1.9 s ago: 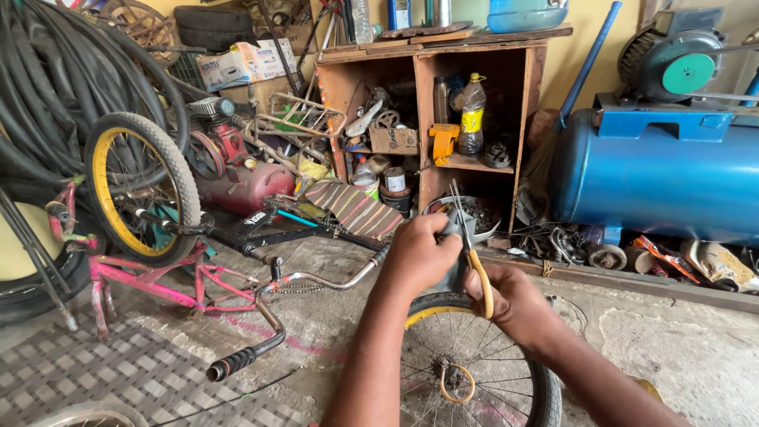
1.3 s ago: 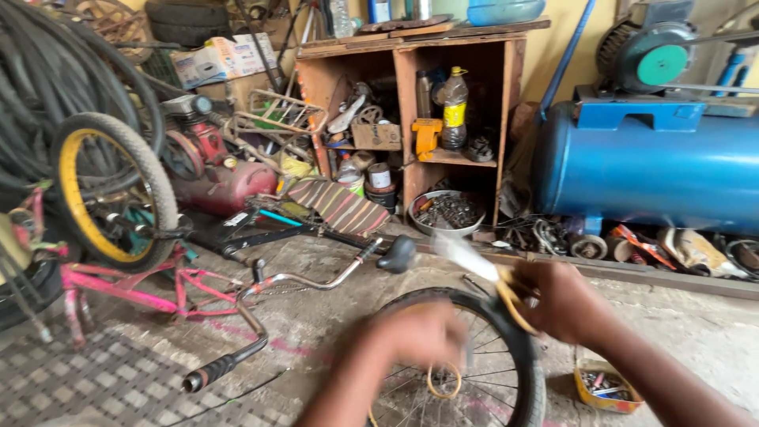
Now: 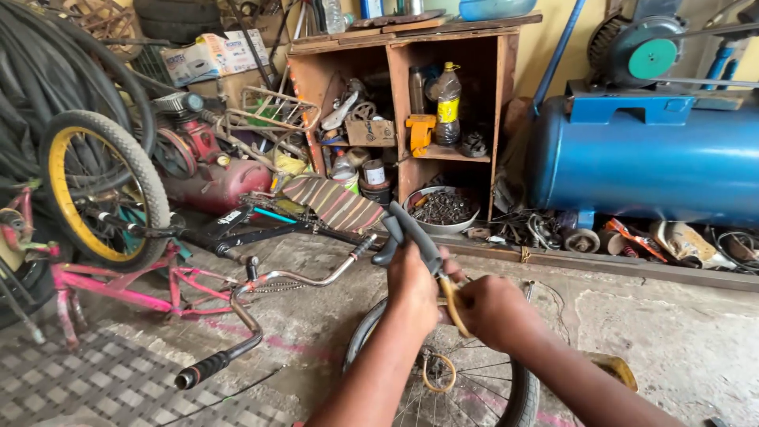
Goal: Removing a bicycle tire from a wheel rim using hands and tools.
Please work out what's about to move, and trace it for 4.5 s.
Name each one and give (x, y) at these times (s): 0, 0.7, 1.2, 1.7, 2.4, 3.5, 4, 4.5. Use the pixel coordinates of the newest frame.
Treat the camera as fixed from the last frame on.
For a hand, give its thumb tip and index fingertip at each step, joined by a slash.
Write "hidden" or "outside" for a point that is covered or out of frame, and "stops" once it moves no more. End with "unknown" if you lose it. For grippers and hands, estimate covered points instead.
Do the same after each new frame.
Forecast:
yellow-handled scissors: (448, 294) (408, 285) (473, 283) (593, 393) hidden hidden (588, 376) (600, 369)
grey rubber inner tube piece: (409, 235) (382, 201) (411, 244) (499, 301) (425, 320) (415, 286) (461, 334) (482, 347)
yellow plastic parts container: (612, 370) (612, 370) (612, 370) (612, 370) (612, 370) (612, 370) (612, 370) (547, 288)
left hand: (413, 231)/(433, 242) (389, 200)/(402, 222) (414, 252)/(411, 256) (495, 305)/(485, 306) (417, 296)/(420, 287) (419, 295)/(415, 286) (466, 342)/(465, 337) (485, 353)/(487, 347)
right hand: (444, 316)/(468, 316) (406, 311)/(412, 310) (487, 302)/(486, 297) (594, 407)/(604, 409) (445, 321)/(423, 275) (419, 279)/(421, 268) (607, 394)/(614, 380) (615, 377)/(617, 379)

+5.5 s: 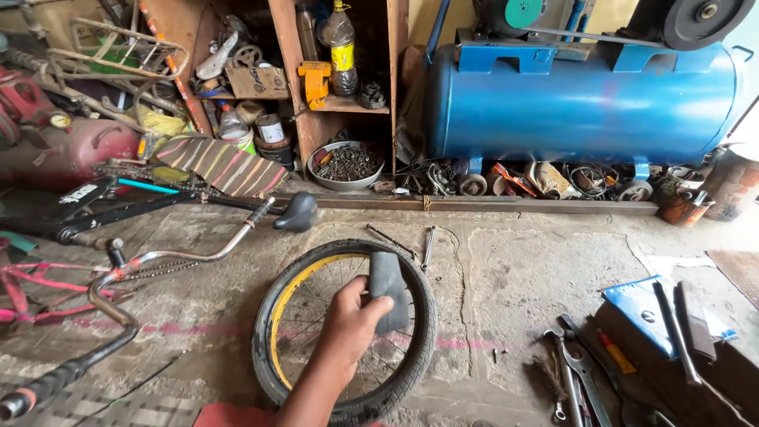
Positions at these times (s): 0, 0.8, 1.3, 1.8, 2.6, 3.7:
grey rubber inner tube piece: (388, 291) (381, 283) (316, 276) (329, 282) (402, 219) outside
yellow-rimmed bicycle wheel with black tire: (342, 330) (342, 330) (342, 330) (342, 330) (339, 342) (326, 348)
left hand: (390, 303)/(391, 293) (381, 295)/(385, 285) (316, 289)/(317, 270) (316, 314)/(301, 296) outside outside

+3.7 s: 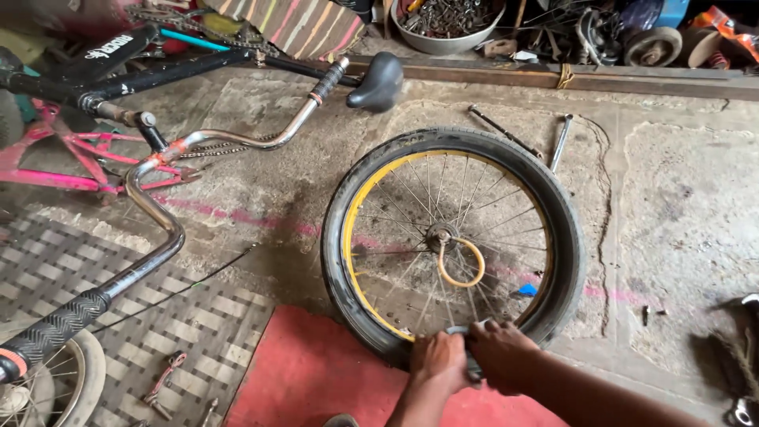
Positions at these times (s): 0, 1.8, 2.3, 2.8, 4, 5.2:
grey rubber inner tube piece: (467, 353) (541, 115) (475, 302) (464, 322) (463, 327) hidden
yellow-rimmed bicycle wheel with black tire: (451, 247) hidden (471, 243) (476, 241) stops
right hand: (497, 361)/(481, 352) (554, 118)/(553, 113) (481, 314)/(479, 297) (485, 328)/(481, 315) (467, 333)/(462, 326) (468, 331)/(469, 328)

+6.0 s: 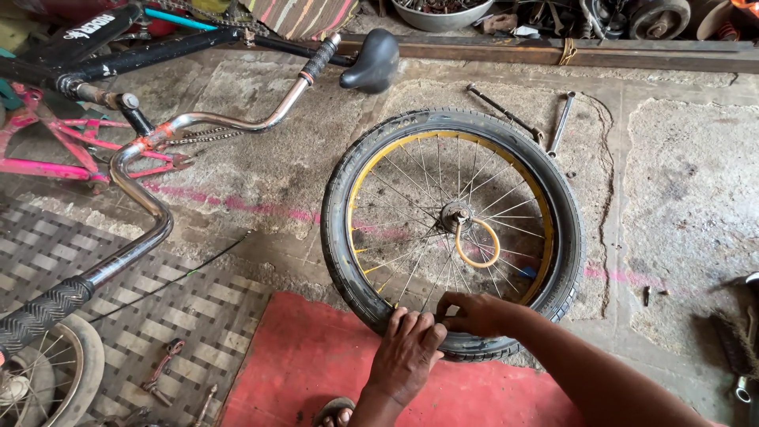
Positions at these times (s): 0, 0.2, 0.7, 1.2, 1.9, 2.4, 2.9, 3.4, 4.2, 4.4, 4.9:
left hand: (440, 354)/(442, 328) (441, 353)/(444, 328) (439, 349)/(437, 312) (418, 356)/(423, 319) (415, 357)/(416, 320) (416, 360)/(414, 303) (416, 362)/(418, 317) (417, 366)/(419, 310) (401, 350)/(409, 325) (397, 332)/(411, 321) (410, 351)/(416, 334)
right hand: (442, 325)/(443, 314) (443, 327)/(445, 314) (445, 322)/(443, 311) (452, 372)/(440, 312) (447, 360)/(437, 316) (440, 320)/(436, 306) (437, 331)/(444, 322) (434, 320)/(435, 315) (437, 375)/(428, 324) stops

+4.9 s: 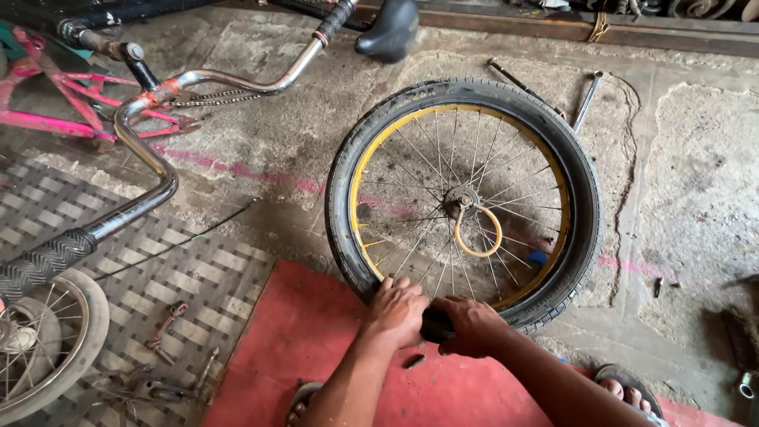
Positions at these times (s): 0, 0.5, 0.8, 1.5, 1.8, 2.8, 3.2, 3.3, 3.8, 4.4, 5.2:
yellow-rimmed bicycle wheel with black tire: (464, 206) (462, 206) (460, 208) (461, 219) (462, 217) (462, 217) (460, 218) (461, 218) (457, 214) (456, 207) (445, 213)
left hand: (414, 326)/(420, 310) (422, 337)/(418, 309) (397, 327)/(396, 299) (377, 311)/(382, 258) (364, 303)/(386, 261) (377, 306)/(386, 296) (376, 264)/(344, 252) (377, 269)/(347, 268) (373, 276)/(363, 269) (372, 277)/(367, 271) (354, 280)/(359, 281)
right hand: (442, 352)/(433, 306) (443, 351)/(434, 309) (458, 358)/(448, 309) (434, 353)/(426, 306) (394, 338)/(400, 290) (398, 330)/(401, 301) (393, 334)/(389, 293) (391, 331)/(387, 295) (409, 279)/(409, 272) (392, 316)/(402, 297) (417, 328)/(416, 314)

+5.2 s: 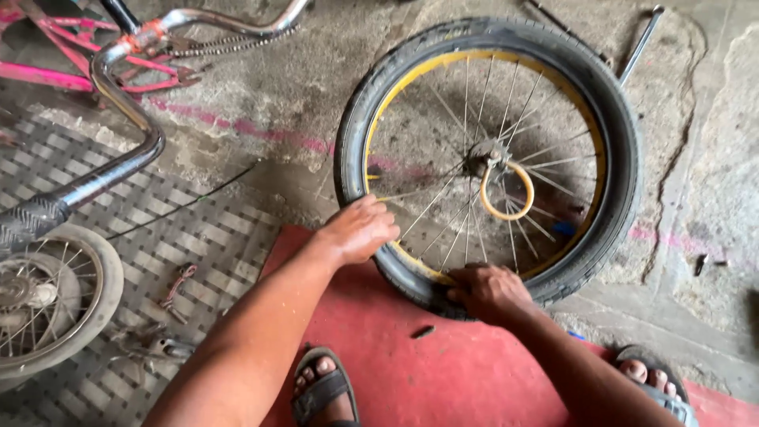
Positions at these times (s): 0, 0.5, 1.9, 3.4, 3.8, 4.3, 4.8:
yellow-rimmed bicycle wheel with black tire: (487, 164) (495, 163) (491, 169) (495, 161) (489, 162) (493, 162) (500, 174)
left hand: (379, 239)/(384, 241) (380, 194)/(343, 210) (374, 224)/(379, 217) (379, 216)/(376, 213) (370, 194)/(369, 199) (372, 203)/(377, 204) (374, 187)/(366, 189)
right hand: (450, 294)/(448, 278) (442, 288)/(446, 277) (461, 257)/(464, 244) (405, 266)/(408, 239) (430, 281)/(427, 260) (459, 285)/(457, 262) (495, 294)/(483, 275)

